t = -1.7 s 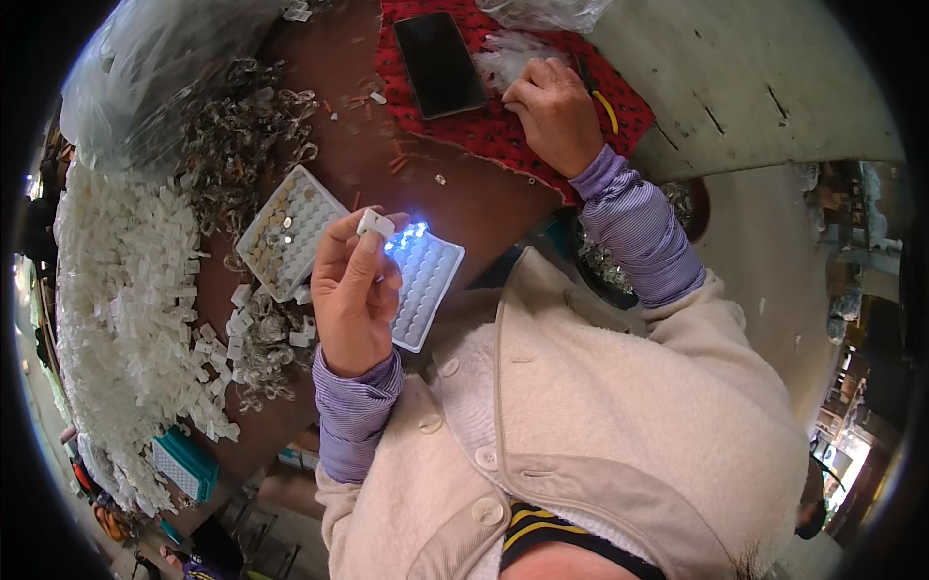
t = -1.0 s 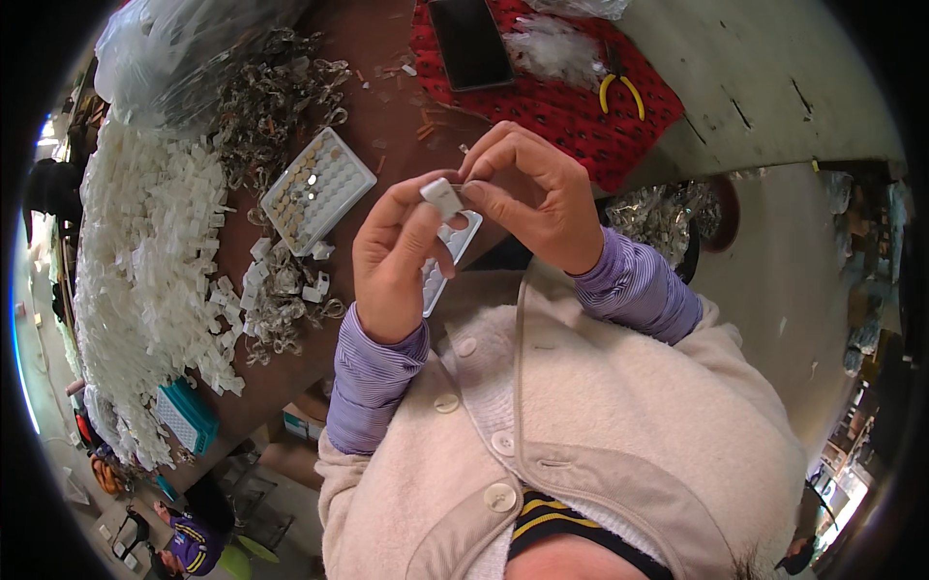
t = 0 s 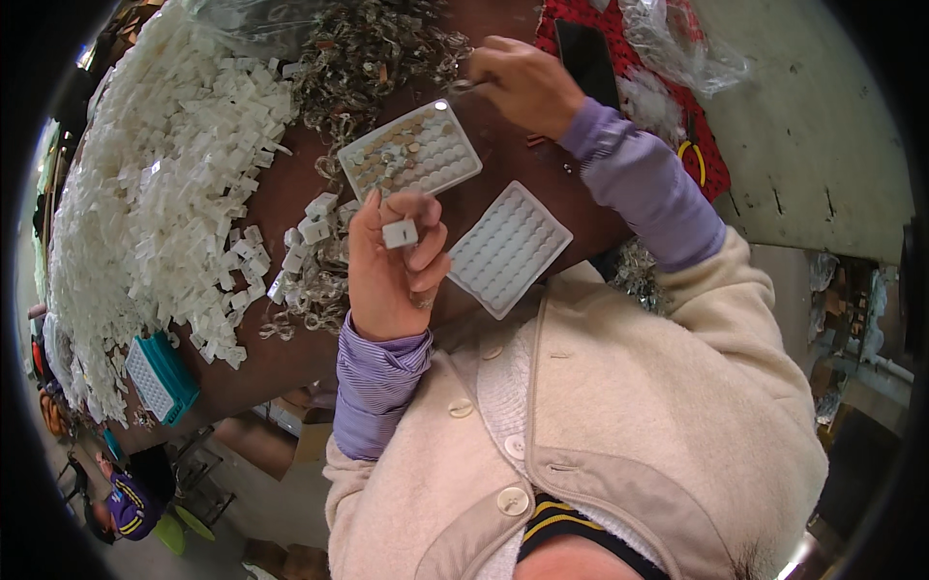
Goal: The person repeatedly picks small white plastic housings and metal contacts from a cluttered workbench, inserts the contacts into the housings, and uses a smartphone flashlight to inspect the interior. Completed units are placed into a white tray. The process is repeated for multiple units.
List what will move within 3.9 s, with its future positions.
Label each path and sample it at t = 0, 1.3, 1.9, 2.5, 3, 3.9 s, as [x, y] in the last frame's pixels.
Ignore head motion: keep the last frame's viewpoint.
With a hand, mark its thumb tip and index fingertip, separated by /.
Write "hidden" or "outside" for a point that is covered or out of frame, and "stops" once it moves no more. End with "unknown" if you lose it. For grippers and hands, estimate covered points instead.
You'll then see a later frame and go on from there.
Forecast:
white plastic battery housing: [399, 233] hidden hidden [358, 313] [398, 300] [423, 294]
white plastic battery housing: hidden hidden [258, 237] [389, 269] [427, 263] [454, 241]
coiled LED wire bundle: [462, 84] [456, 236] [417, 260] [418, 289] [453, 285] [508, 250]
left hand: [371, 197]/[420, 189] [451, 246]/[441, 221] [272, 263]/[260, 255] [410, 296]/[380, 281] [447, 296]/[419, 279] [464, 257]/[459, 250]
right hand: [474, 88]/[479, 75] [468, 242]/[469, 237] [440, 257]/[441, 252] [441, 289]/[449, 287] [481, 299]/[483, 289] [512, 252]/[518, 247]

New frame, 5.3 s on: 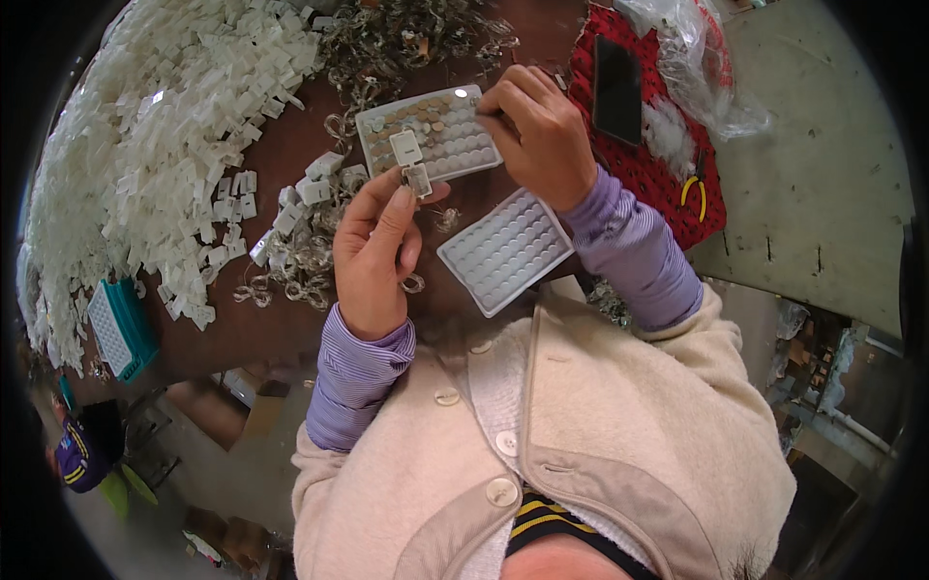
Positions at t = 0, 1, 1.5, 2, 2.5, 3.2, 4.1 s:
white plastic battery housing: [412, 164] [412, 174] [483, 185] [498, 197] [399, 183] [429, 190] [513, 229]
coiled LED wire bundle: [443, 219] [451, 227] [500, 243] [502, 264] [411, 256] [444, 253] [495, 285]
left hand: [400, 192]/[413, 167] [403, 199]/[416, 171] [483, 223]/[479, 188] [500, 238]/[493, 204] [392, 213]/[403, 197] [436, 221]/[427, 194] [499, 247]/[507, 225]
right hand: [489, 115]/[488, 107] [489, 132]/[488, 128] [513, 214]/[524, 207] [515, 223]/[513, 208] [445, 139]/[431, 134] [459, 200]/[462, 182] [537, 224]/[551, 210]

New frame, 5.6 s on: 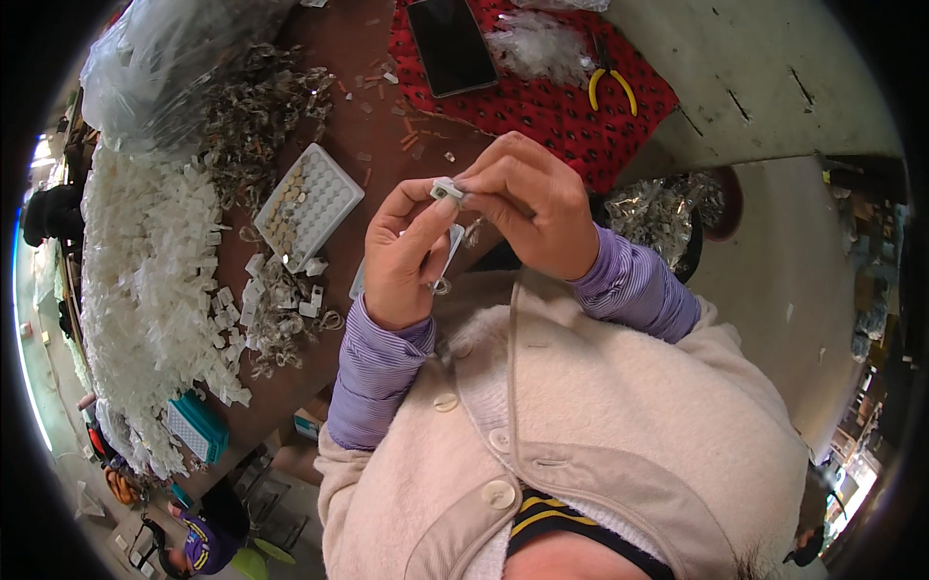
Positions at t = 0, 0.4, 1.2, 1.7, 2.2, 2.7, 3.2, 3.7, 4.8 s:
white plastic battery housing: [447, 190] [441, 179] [442, 184] [421, 200] [409, 216] [389, 230] [347, 232] [318, 278] hidden
coiled LED wire bundle: hidden hidden [468, 209] [449, 223] [427, 244] [404, 267] [366, 276] [332, 302] hidden
coiled LED wire bundle: hidden hidden hidden hidden hidden hidden hidden [347, 103] [346, 250]
left hand: [441, 201]/[446, 185] [433, 186]/[449, 189] [423, 187]/[439, 164] [408, 205]/[422, 179] [393, 224]/[411, 196] [371, 236]/[390, 207] [336, 245]/[356, 228] [282, 248]/[321, 226] [343, 263]/[331, 248]
right hand: [464, 202]/[474, 187] [455, 202]/[470, 189] [574, 104]/[567, 96] [516, 101]/[518, 95] [437, 209]/[439, 197] [418, 232]/[417, 221] [362, 233]/[356, 219] [354, 93]/[364, 80] [360, 249]/[355, 242]

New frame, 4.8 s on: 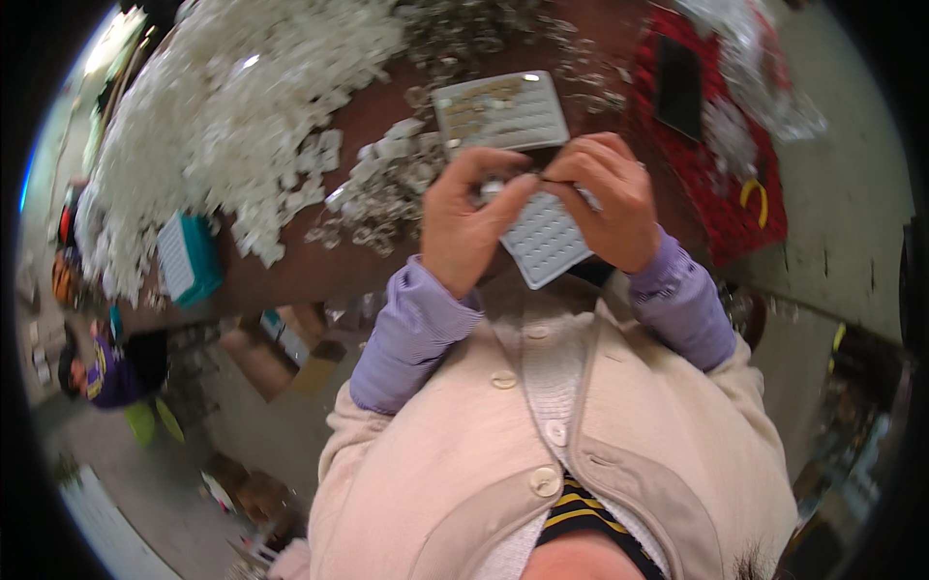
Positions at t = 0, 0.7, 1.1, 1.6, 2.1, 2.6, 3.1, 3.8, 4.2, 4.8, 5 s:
white plastic battery housing: hidden hidden [427, 194] [456, 206] [442, 213] [496, 213] [490, 209] [481, 204] [482, 207] [485, 211] [502, 210]
white plastic battery housing: hidden hidden [491, 167] [494, 174] [470, 183] [529, 180] [416, 154] [506, 161] [415, 159] [514, 175] [540, 174]
coiled LED wire bundle: [539, 175] [521, 172] [522, 170] [512, 193] [498, 197] [472, 213] [449, 226] [451, 226] [452, 226] [524, 240] [549, 246]
left hand: [528, 184]/[518, 164] [336, 152]/[324, 138] [476, 179]/[467, 135] [500, 206]/[482, 184] [486, 208]/[473, 192] [523, 205]/[520, 193] [405, 172]/[418, 159] [514, 199]/[504, 170] [412, 187]/[416, 173] [521, 212]/[513, 183] [539, 216]/[535, 190]
right hand: [550, 183]/[557, 175] [534, 186]/[535, 175] [532, 180]/[533, 176] [525, 204]/[529, 200] [514, 203]/[515, 194] [543, 211]/[554, 202] [485, 125]/[480, 118] [525, 177]/[517, 162] [481, 147]/[473, 141] [528, 191]/[538, 164] [555, 192]/[571, 170]

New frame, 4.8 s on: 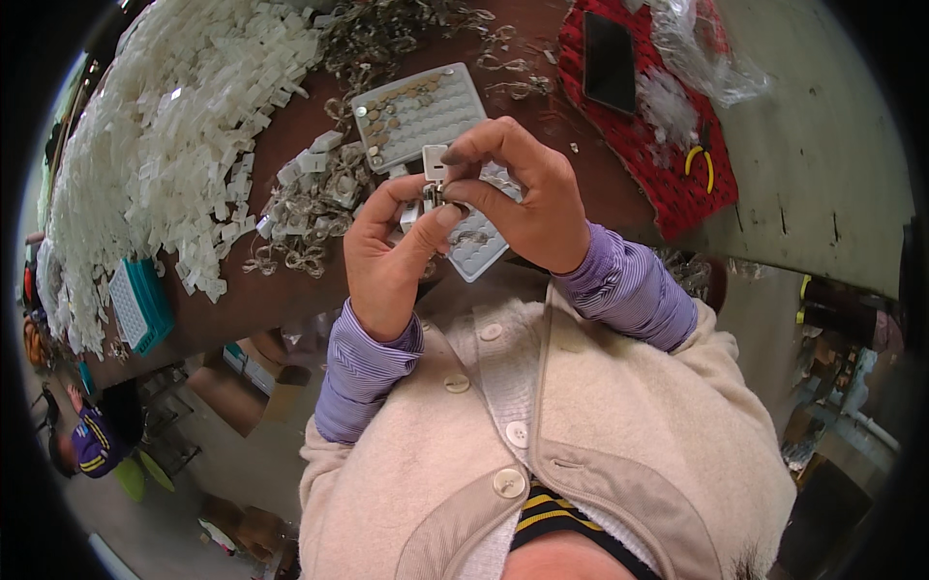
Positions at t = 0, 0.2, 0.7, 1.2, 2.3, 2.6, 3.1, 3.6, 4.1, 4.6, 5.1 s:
white plastic battery housing: [436, 175] [462, 171] [442, 176] [523, 189] [583, 176] [579, 200] [567, 208] [552, 171] [524, 200] [516, 205] [491, 196]
coiled LED wire bundle: [455, 241] [483, 243] [503, 236] [523, 229] hidden hidden hidden [582, 189] [549, 235] [518, 243] [503, 227]
left hand: [447, 213]/[437, 183] [467, 214]/[461, 187] [441, 203]/[443, 184] [511, 202]/[511, 189] [581, 175]/[585, 173] [572, 203]/[578, 187] [549, 197]/[565, 203] [552, 177]/[557, 146] [519, 205]/[526, 189] [503, 207]/[508, 196] [472, 193]/[482, 192]
right hand: [453, 190]/[457, 160] [479, 187]/[492, 163] [465, 179]/[461, 145] [539, 196]/[555, 181] [593, 198]/[609, 178] [593, 213]/[613, 192] [576, 222]/[597, 213] [633, 158]/[639, 153] [556, 206]/[565, 196] [540, 217]/[557, 208] [519, 199]/[522, 185]

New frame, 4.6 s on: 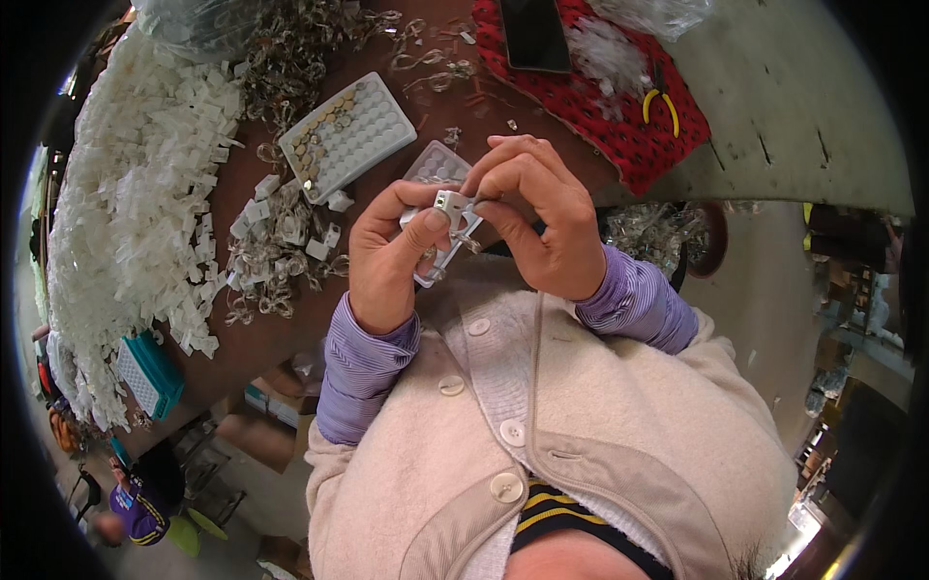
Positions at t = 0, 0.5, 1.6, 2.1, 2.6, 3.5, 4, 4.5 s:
white plastic battery housing: [450, 204] [425, 201] [323, 253] [360, 256] [333, 270] [225, 280] [290, 297] [310, 292]
white plastic battery housing: hidden hidden hidden hidden hidden [263, 228] [332, 218] [357, 230]
coiled LED wire bundle: [464, 242] [444, 231] [368, 286] hidden hidden hidden hidden hidden
coiled LED wire bundle: hidden hidden [409, 197] [419, 210] [385, 227] [330, 229] [330, 253] [378, 257]
left hand: [437, 210]/[445, 195] [403, 204]/[416, 199] [368, 215]/[362, 204] [407, 226]/[396, 210] [383, 246]/[368, 232] [262, 245]/[254, 225] [332, 259]/[323, 234] [374, 258]/[341, 237]
right hand: [478, 210]/[492, 197] [457, 196]/[454, 181] [437, 199]/[441, 186] [436, 213]/[432, 207] [410, 226]/[405, 215] [367, 233]/[364, 220] [349, 255]/[351, 253] [396, 262]/[397, 253]

